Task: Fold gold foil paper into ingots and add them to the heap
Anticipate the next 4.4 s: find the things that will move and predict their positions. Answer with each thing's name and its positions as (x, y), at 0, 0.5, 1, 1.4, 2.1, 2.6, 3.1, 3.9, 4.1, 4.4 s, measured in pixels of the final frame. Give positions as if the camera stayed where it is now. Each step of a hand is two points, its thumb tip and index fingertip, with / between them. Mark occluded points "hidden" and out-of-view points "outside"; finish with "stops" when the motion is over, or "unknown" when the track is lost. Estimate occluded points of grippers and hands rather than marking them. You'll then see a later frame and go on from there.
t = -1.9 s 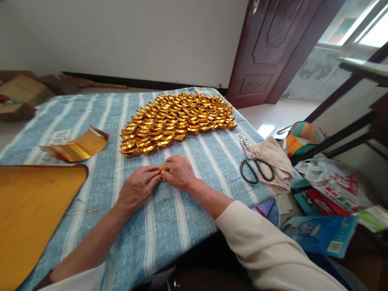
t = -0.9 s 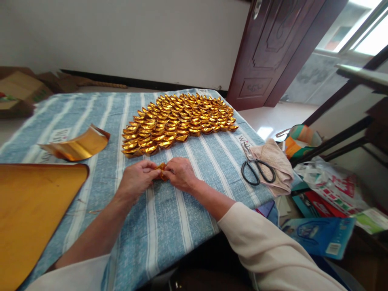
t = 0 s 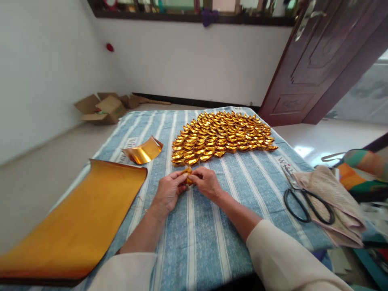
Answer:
right hand: (189, 175)/(190, 180) (191, 176)/(193, 178) (188, 178)/(191, 182) (188, 178)/(191, 185) (188, 180)/(194, 186) (188, 179)/(193, 185) (186, 183)/(193, 188) (186, 183)/(192, 188) (185, 184)/(191, 185) (187, 186)/(190, 173)

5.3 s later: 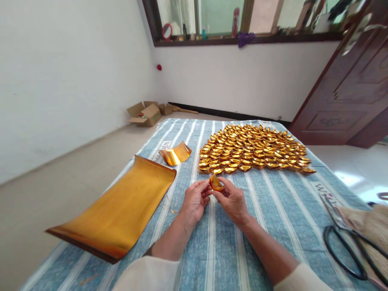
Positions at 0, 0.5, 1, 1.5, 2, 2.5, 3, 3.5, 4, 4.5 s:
left hand: (210, 180)/(209, 182) (211, 181)/(211, 182) (214, 183)/(215, 182) (209, 182)/(210, 182) (210, 183)/(209, 183) (211, 183)/(210, 184) (212, 184)/(211, 184) (211, 180)/(213, 182) (211, 182)/(215, 181) (216, 189)/(217, 182)
right hand: (213, 192)/(214, 179) (214, 190)/(214, 178) (216, 190)/(214, 177) (219, 188)/(214, 183) (219, 190)/(213, 188) (219, 190)/(212, 185) (219, 190)/(212, 191) (221, 188)/(215, 185) (225, 185)/(219, 183) (221, 188)/(218, 182)

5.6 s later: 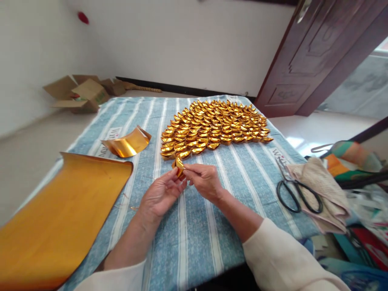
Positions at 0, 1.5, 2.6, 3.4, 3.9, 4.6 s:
folded gold foil ingot: (179, 167) (179, 168) (177, 172) (178, 170) (180, 177) (185, 181)
left hand: (178, 171)/(180, 164) (179, 172)/(180, 163) (180, 174)/(180, 170) (172, 171)/(175, 169) (176, 173)/(178, 171) (179, 179)/(183, 183)
right hand: (183, 172)/(177, 171) (183, 173)/(178, 174) (181, 177)/(179, 178) (185, 176)/(180, 175) (190, 177)/(182, 182) (191, 181)/(187, 182)

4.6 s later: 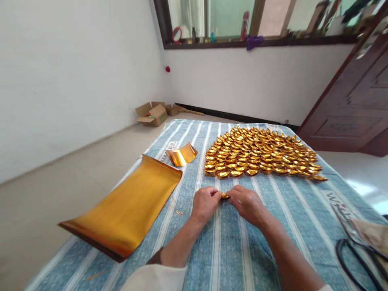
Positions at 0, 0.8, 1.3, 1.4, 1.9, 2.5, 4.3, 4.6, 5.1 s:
folded gold foil ingot: (224, 196) (224, 197) (224, 197) (224, 197) (225, 193) (258, 176) (252, 172) stops
small white-backed gold foil sheet: (182, 155) (182, 155) (182, 155) (182, 155) (182, 155) (182, 155) (189, 149) (209, 185) (228, 201)
left hand: (219, 193)/(222, 197) (218, 194)/(221, 199) (218, 194)/(220, 199) (218, 194)/(221, 199) (219, 190)/(221, 198) (220, 188)/(218, 200) (195, 138)/(188, 137) (211, 178)/(206, 172) (222, 219)/(220, 203)
right hand: (231, 199)/(226, 197) (230, 194)/(228, 204) (230, 194)/(228, 204) (230, 194)/(228, 204) (225, 193)/(225, 194) (264, 177)/(260, 178) (250, 173)/(249, 171) (219, 191)/(218, 180) (253, 204)/(243, 196)

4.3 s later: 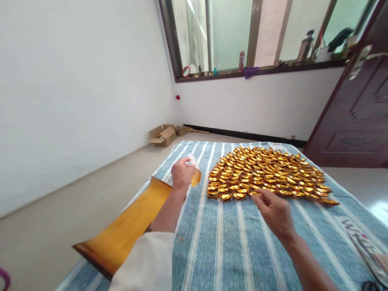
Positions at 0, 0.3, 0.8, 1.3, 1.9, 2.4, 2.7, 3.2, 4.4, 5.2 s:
small white-backed gold foil sheet: (194, 171) (211, 207) (230, 225) (241, 255) (246, 214) (242, 247) (241, 238) (242, 240) stops
left hand: (198, 161)/(193, 160) (210, 202)/(207, 195) (222, 246)/(220, 228) outside/(236, 260) (228, 232)/(239, 226) (226, 264)/(232, 261) (226, 241)/(228, 245) (251, 287)/(252, 260) (250, 287)/(248, 246) (250, 287)/(248, 248)
right hand: (252, 196)/(252, 193) (220, 215)/(220, 203) (255, 230)/(244, 221) (263, 268)/(256, 261) (274, 229)/(265, 223) (270, 265)/(261, 266) (259, 241)/(256, 241) (256, 236)/(256, 227) (255, 234)/(254, 234) (255, 241)/(256, 233)

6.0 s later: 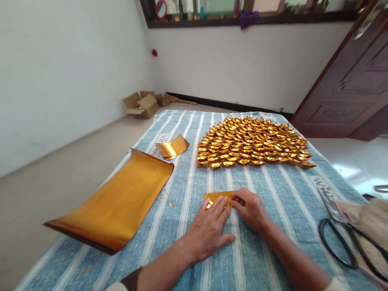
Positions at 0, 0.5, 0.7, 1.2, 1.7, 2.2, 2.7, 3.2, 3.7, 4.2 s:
small white-backed gold foil sheet: (222, 199) (222, 200) (221, 200) (221, 199) (225, 197) (232, 196) (235, 193) (236, 193) (238, 190) (241, 188)
left hand: (231, 236)/(232, 206) (211, 231)/(215, 211) (204, 230)/(211, 211) (200, 229)/(209, 211) (205, 227)/(214, 213) (218, 226)/(222, 212) (217, 228)/(223, 213) (219, 208)/(224, 205) (222, 198)/(222, 203) (225, 192)/(222, 193)
right hand: (232, 199)/(231, 202) (233, 201)/(232, 202) (233, 201)/(232, 202) (231, 204)/(229, 207) (234, 202)/(237, 205) (232, 199)/(234, 203) (228, 206)/(230, 210) (227, 208)/(230, 212) (232, 202)/(230, 208) (235, 196)/(231, 201)

